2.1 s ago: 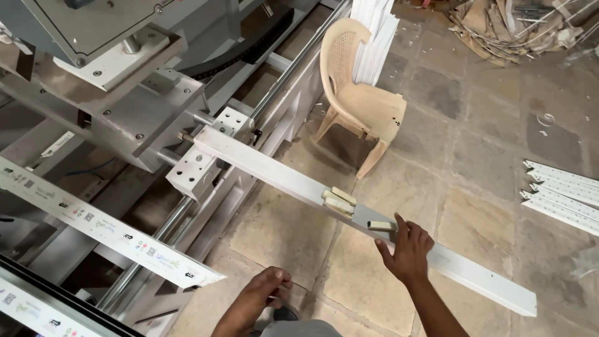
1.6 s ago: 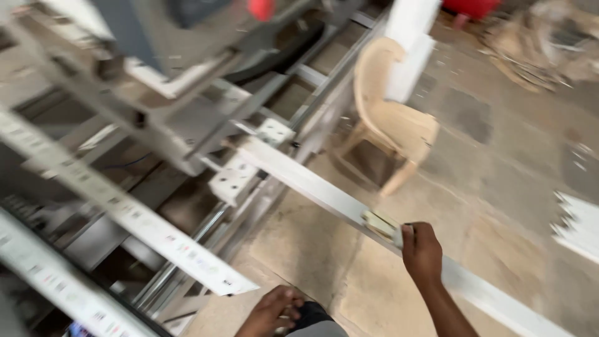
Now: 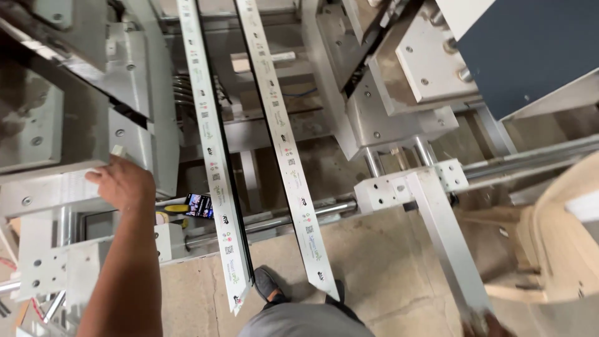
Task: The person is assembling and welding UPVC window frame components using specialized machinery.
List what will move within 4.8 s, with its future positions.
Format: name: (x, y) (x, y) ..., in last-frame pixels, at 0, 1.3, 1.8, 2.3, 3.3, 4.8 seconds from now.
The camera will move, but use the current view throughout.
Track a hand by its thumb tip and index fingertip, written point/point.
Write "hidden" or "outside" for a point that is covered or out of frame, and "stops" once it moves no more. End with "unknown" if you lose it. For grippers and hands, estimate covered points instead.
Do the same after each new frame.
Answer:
long white mitred UPVC profile: (279, 131) (279, 131) (279, 131) (279, 131) (279, 131) (226, 125)
small cream insert block: (118, 152) hidden hidden hidden hidden (45, 177)
bunch of cream insert blocks: hidden (364, 98) hidden hidden hidden (420, 92)
sliding welding head with support arm: (412, 75) (412, 75) (412, 75) (380, 128) (402, 98) hidden
left hand: (129, 171)/(110, 167) (128, 163)/(124, 177) unknown

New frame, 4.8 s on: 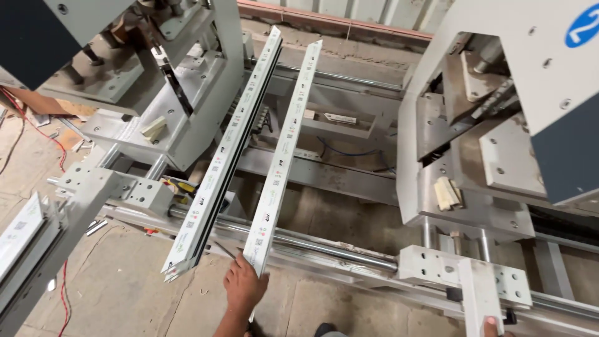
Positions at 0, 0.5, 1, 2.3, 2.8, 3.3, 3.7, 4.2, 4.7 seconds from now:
long white mitred UPVC profile: (285, 154) (285, 151) (286, 155) (336, 155) (342, 160) (345, 170) (340, 172) stops
left hand: (265, 272)/(237, 249) (270, 273)/(246, 262) (274, 256)/(271, 259) (322, 274)/(322, 257) unknown

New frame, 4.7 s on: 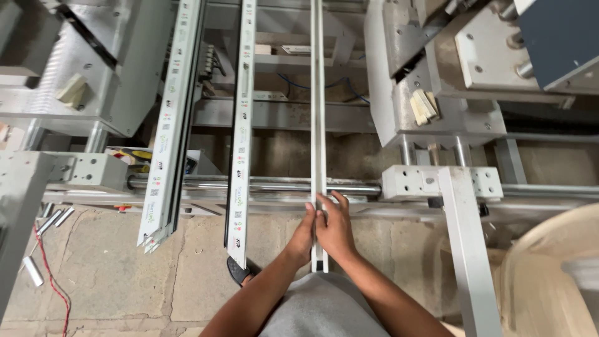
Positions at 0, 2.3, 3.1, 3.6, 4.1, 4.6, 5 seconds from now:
long white mitred UPVC profile: (318, 117) hidden (309, 115) (309, 115) (309, 115) (308, 105) (310, 116)
small cream insert block: (76, 92) (120, 98) (320, 218) (321, 227) (353, 244) (375, 253) (324, 252)
left hand: (307, 205)/(330, 212) (128, 117)/(125, 106) (257, 284)/(260, 251) (205, 300)/(208, 279) unknown

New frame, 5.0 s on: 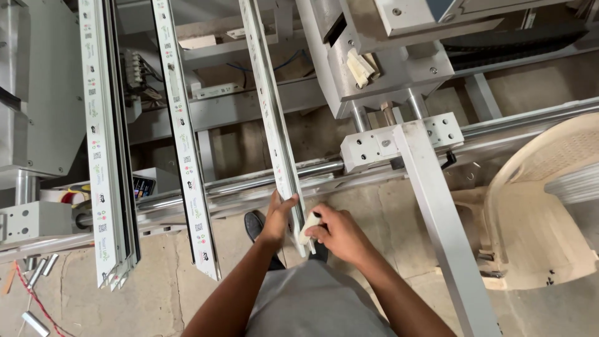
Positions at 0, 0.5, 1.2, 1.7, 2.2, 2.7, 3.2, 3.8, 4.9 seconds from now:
long white mitred UPVC profile: (269, 98) (265, 99) (263, 103) (269, 106) (263, 98) (261, 100) (265, 100) (263, 102) (295, 95)
small cream insert block: (310, 227) (298, 225) (296, 215) (300, 216) (299, 210) (297, 212) (297, 210) (296, 217) hidden
left hand: (295, 198)/(291, 189) (288, 192)/(294, 186) (287, 182)/(295, 185) (285, 180)/(299, 179) (302, 199)/(289, 181) (297, 199)/(288, 181) (295, 200)/(291, 185) (291, 207)/(289, 182) (295, 75)/(300, 82)
right hand: (308, 228)/(314, 213) (293, 236)/(298, 217) (297, 231)/(292, 203) (297, 231)/(301, 188) (294, 217)/(290, 215) (294, 215)/(291, 213) (299, 210)/(291, 211) (296, 215)/(290, 216) unknown

